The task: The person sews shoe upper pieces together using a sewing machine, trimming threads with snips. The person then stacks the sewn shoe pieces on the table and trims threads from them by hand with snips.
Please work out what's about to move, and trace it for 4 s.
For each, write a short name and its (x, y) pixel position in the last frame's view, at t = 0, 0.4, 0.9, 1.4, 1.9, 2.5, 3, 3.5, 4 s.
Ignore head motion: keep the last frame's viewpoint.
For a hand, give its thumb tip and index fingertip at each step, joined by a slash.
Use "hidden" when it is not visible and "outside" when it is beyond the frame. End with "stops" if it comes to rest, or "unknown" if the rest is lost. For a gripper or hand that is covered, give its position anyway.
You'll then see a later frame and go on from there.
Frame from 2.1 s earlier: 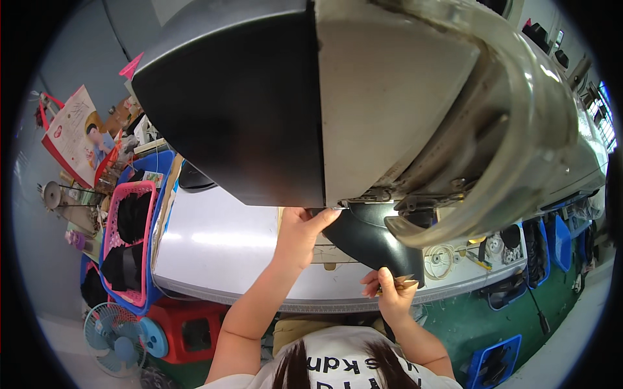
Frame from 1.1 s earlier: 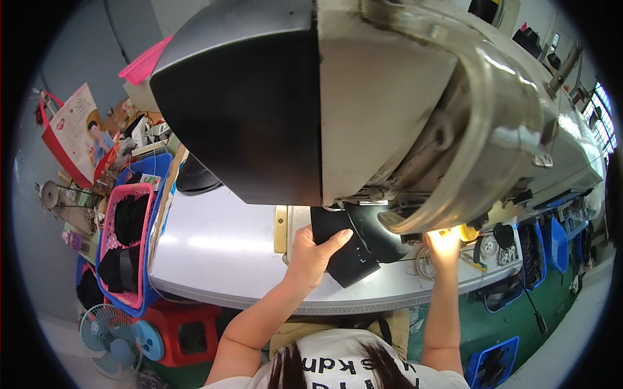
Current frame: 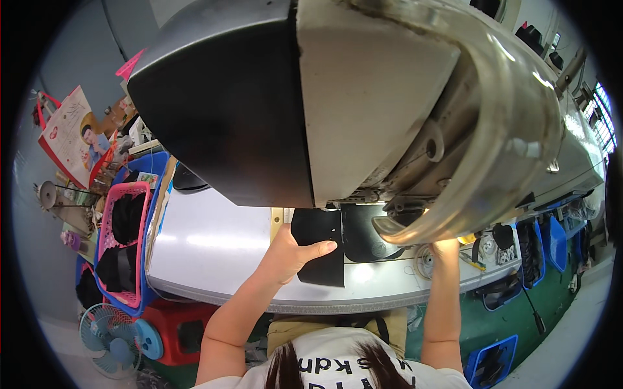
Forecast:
black leather shoe upper: (336, 238) (326, 239) (317, 229) (278, 157) (198, 151) (209, 159) (213, 160) (211, 159) (201, 182)
yellow-handled thread snips: hidden hidden hidden (414, 224) (391, 264) (389, 280) (391, 285) (389, 276) (395, 285)
small stack of black shoe uppers: (189, 180) (189, 180) (189, 180) (189, 180) (189, 180) (183, 158) (184, 151) (188, 154) (173, 171)
left hand: (333, 245)/(327, 222) (334, 228)/(321, 198) (317, 191)/(319, 176) (279, 137)/(281, 134) (200, 173)/(205, 176) (181, 178)/(188, 178) (189, 176)/(191, 172) (187, 176)/(193, 171) (172, 199)/(179, 194)
right hand: (424, 217)/(432, 209) (429, 194)/(433, 191) (431, 183)/(424, 185) (434, 212)/(400, 201) (385, 261)/(383, 261) (389, 279)/(386, 270) (393, 285)/(391, 277) (392, 276)/(390, 270) (396, 280)/(395, 279)

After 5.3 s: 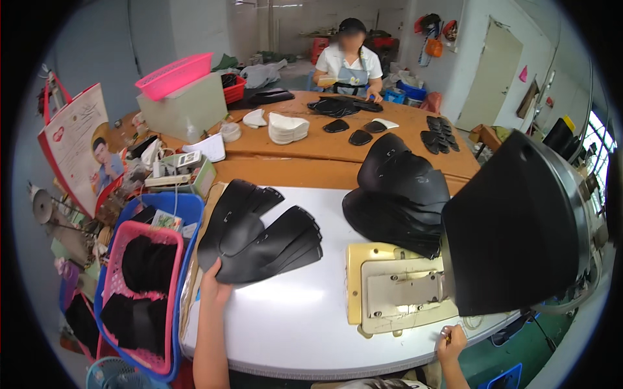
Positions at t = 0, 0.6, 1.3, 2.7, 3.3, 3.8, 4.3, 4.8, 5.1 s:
black leather shoe upper: (248, 241) (245, 273) (254, 269) (249, 271) hidden hidden hidden hidden hidden
yellow-handled thread snips: (446, 335) (442, 337) (328, 295) (380, 343) (408, 344) (409, 345) (416, 342) (402, 332) (407, 285)
small stack of black shoe uppers: (258, 245) (263, 288) (267, 281) (270, 291) (406, 48) hidden hidden hidden hidden
left hand: (219, 259)/(223, 251) (208, 292)/(196, 277) (246, 231)/(226, 221) (208, 287)/(211, 276) (323, 28)/(319, 32) (351, 194)/(354, 218) (338, 194)/(345, 212) (349, 198)/(355, 208) (345, 201)/(361, 199)
right hand: (447, 331)/(448, 333) (442, 329)/(440, 331) (336, 299)/(335, 293) (380, 343)/(377, 339) (410, 341)/(406, 336) (406, 338)/(406, 336) (412, 333)/(410, 331) (400, 317)/(390, 314) (365, 235)/(356, 215)

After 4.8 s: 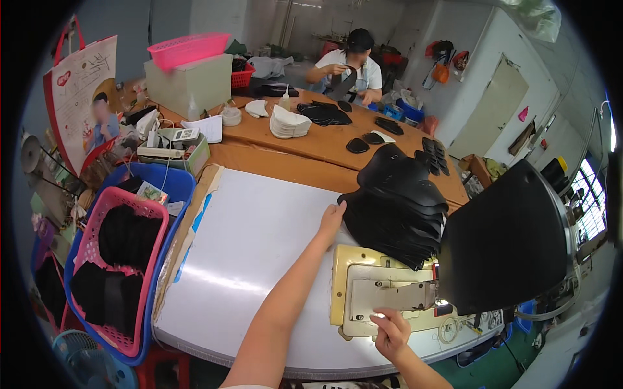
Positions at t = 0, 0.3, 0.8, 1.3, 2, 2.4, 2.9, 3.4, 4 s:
yellow-handled thread snips: (384, 336) (393, 291) (402, 219) (404, 163) (311, 143) (187, 206) (234, 202) (297, 276) (364, 339)
large stack of black shoe uppers: (394, 204) (394, 204) (385, 202) (387, 202) (327, 162) (205, 198) (207, 194) stops
black leather shoe upper: hidden hidden hidden hidden hidden hidden (194, 176) (188, 156) (241, 120)
left hand: (342, 203)/(345, 213) (338, 204)/(354, 205) (344, 205)/(359, 208) (345, 193)/(369, 203) (269, 166)/(289, 149) (150, 237)/(161, 230) (181, 145)/(157, 129) (177, 156)/(166, 125) (194, 97)/(188, 82)
right hand: (382, 322)/(374, 317) (362, 237)/(358, 216) (401, 156)/(411, 155) (408, 174)/(411, 170) (327, 151)/(335, 127) (199, 206)/(203, 179) (238, 207)/(232, 196) (279, 285)/(275, 277) (365, 342)/(365, 335)

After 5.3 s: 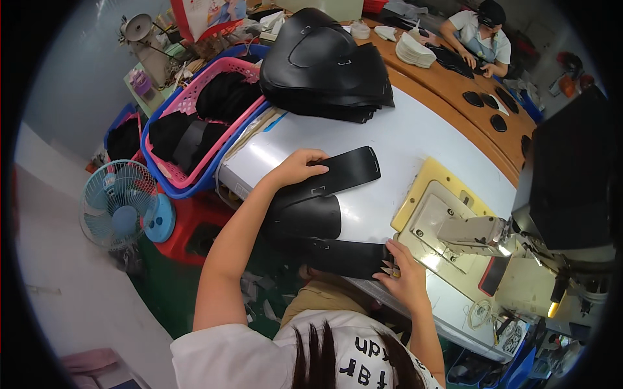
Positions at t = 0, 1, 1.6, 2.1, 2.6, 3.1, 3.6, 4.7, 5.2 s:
yellow-handled thread snips: (391, 266) (401, 264) (386, 287) (443, 297) (462, 272) (456, 285) (465, 285) (464, 291) (458, 285)
black leather shoe upper: (311, 214) (317, 219) (328, 223) (340, 247) (404, 279) (412, 300) (417, 301) (416, 306) (411, 303)
left hand: (326, 171)/(331, 166) (339, 169)/(343, 164) (287, 207)/(271, 206) (312, 214)/(331, 187) (390, 254)/(401, 247) (401, 275)/(411, 271) (403, 271)/(412, 271) (416, 285)/(421, 281) (417, 279)/(421, 276)
right hand: (377, 276)/(390, 246) (385, 271)/(396, 255) (377, 288)/(383, 284) (431, 287)/(431, 278) (432, 287)/(430, 277) (436, 297)/(430, 280) (444, 301)/(439, 286) (443, 305)/(437, 286) (439, 300)/(432, 276)

